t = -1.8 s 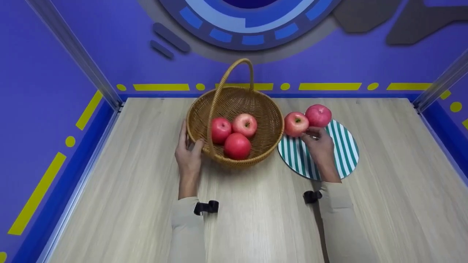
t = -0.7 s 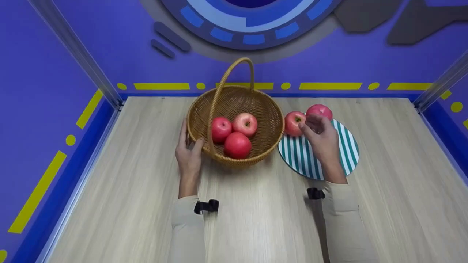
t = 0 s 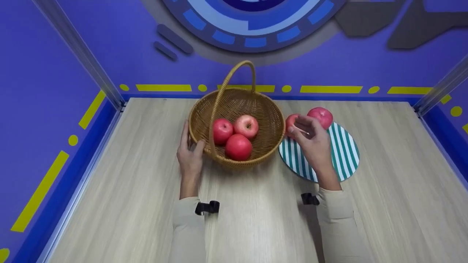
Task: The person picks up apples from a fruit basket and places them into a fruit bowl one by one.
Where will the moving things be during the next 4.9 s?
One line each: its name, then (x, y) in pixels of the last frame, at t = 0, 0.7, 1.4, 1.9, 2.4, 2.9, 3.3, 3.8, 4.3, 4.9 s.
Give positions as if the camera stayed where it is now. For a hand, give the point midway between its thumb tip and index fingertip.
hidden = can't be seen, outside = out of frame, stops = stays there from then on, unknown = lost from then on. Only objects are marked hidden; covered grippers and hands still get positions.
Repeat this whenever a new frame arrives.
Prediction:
right hand: (296, 126) (272, 126) (250, 129) (248, 132) (247, 143) (241, 149) (244, 148) (245, 148) (242, 149) (243, 142)

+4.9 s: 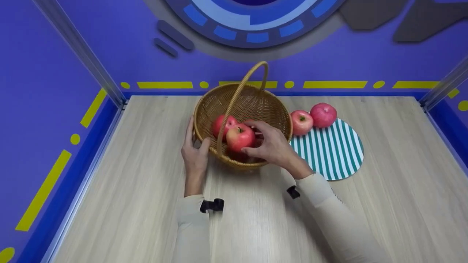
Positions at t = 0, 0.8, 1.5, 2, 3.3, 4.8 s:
red and yellow apple: (241, 139) (247, 131) (265, 124) (284, 117) (338, 110) (352, 124)
right hand: (246, 140) (254, 134) (272, 128) (292, 121) (344, 116) (360, 127)

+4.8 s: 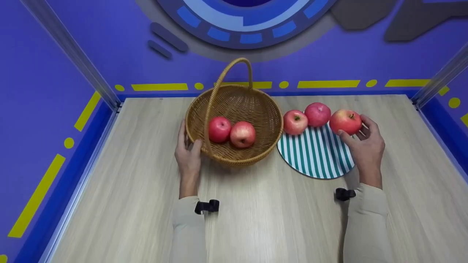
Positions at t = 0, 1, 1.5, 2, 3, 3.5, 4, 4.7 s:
red and yellow apple: (345, 123) (343, 129) (341, 130) stops
right hand: (353, 126) (349, 132) (348, 133) (346, 134) (347, 129) (356, 122) (344, 119) (330, 118)

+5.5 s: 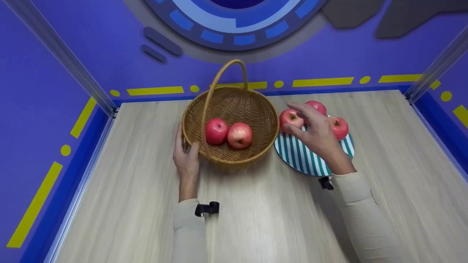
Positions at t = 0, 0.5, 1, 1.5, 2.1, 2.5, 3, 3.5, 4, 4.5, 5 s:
pale pink apple: (239, 136) (239, 136) (239, 136) (239, 136) (240, 137) (240, 137) (241, 138) (241, 137) (240, 134) (241, 126) (246, 118)
right hand: (288, 119) (264, 123) (255, 127) (246, 133) (242, 140) (242, 140) (244, 140) (244, 140) (242, 137) (244, 129) (250, 122)

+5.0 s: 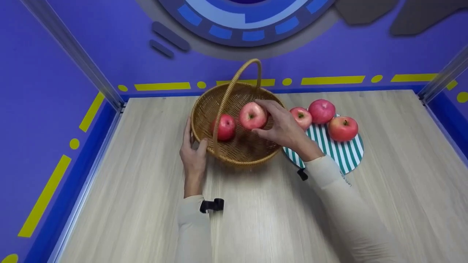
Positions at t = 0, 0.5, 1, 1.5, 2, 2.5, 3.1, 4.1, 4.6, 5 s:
pale pink apple: (253, 116) (266, 115) (279, 117) (287, 117) (305, 114) (319, 113) (323, 117) (320, 129) (319, 132) (317, 135)
right hand: (257, 119) (272, 117) (284, 121) (293, 120) (310, 117) (324, 117) (329, 122) (325, 131) (324, 133) (320, 136)

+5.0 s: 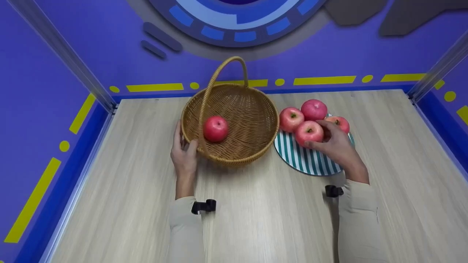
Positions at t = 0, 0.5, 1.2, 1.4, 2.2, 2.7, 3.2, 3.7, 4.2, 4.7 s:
right hand: (312, 136) (311, 139) (312, 138) (309, 139) (310, 138) (312, 135) (314, 131) (314, 128) (307, 126) (303, 127)

